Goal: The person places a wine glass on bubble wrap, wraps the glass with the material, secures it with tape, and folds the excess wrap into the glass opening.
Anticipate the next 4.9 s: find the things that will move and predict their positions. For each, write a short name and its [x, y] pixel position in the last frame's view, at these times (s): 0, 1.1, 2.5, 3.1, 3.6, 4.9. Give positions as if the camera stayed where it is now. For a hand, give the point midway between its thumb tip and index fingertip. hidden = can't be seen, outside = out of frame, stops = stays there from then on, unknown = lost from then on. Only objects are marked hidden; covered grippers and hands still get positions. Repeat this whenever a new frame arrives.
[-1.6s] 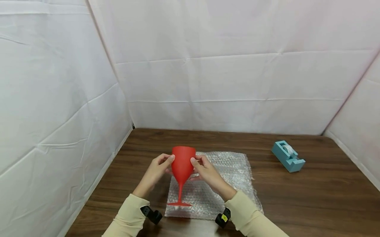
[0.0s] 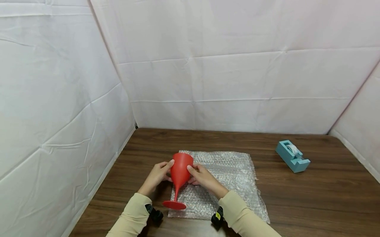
red plastic wine glass: [180, 176] [181, 176] [183, 176] [185, 176] [187, 176] [190, 175]
right hand: [190, 165] [189, 167] [194, 166] [196, 166] [198, 167] [202, 168]

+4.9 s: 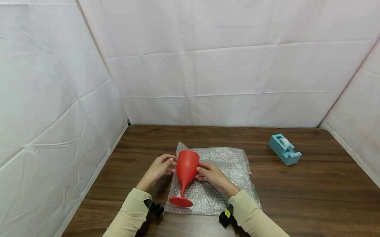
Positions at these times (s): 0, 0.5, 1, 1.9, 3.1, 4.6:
clear bubble wrap sheet: [210, 188] [210, 188] [211, 188] [212, 188] [215, 188] [218, 188]
red plastic wine glass: [186, 172] [188, 173] [191, 173] [194, 174] [198, 175] [203, 174]
left hand: [177, 157] [178, 156] [181, 157] [185, 162] [190, 164] [193, 160]
right hand: [198, 165] [201, 164] [201, 163] [204, 164] [208, 166] [213, 164]

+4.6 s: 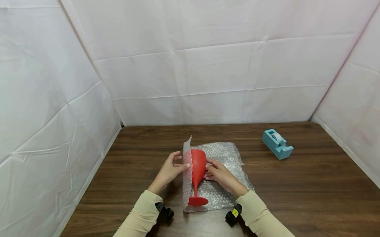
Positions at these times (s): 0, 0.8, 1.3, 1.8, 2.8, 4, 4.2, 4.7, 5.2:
red plastic wine glass: [197, 171] [200, 171] [201, 172] [202, 171] [203, 171] [205, 172] stops
left hand: [187, 157] [190, 158] [191, 158] [193, 158] [195, 158] [201, 156] [202, 155] [205, 154] [207, 154]
right hand: [207, 161] [209, 162] [209, 161] [210, 162] [212, 162] [215, 163] [216, 163] stops

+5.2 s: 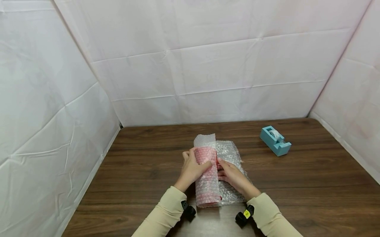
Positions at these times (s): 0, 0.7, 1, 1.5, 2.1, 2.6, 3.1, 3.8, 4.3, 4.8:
clear bubble wrap sheet: [213, 178] [214, 176] [214, 176] [215, 175] [217, 174] [218, 174] [218, 173] [221, 172] stops
red plastic wine glass: [207, 171] [208, 171] [209, 171] [210, 170] [213, 170] [214, 170] [214, 170] [218, 170] stops
right hand: [217, 161] [217, 160] [218, 159] [220, 158] [222, 160] [224, 162] [224, 162] [229, 161] stops

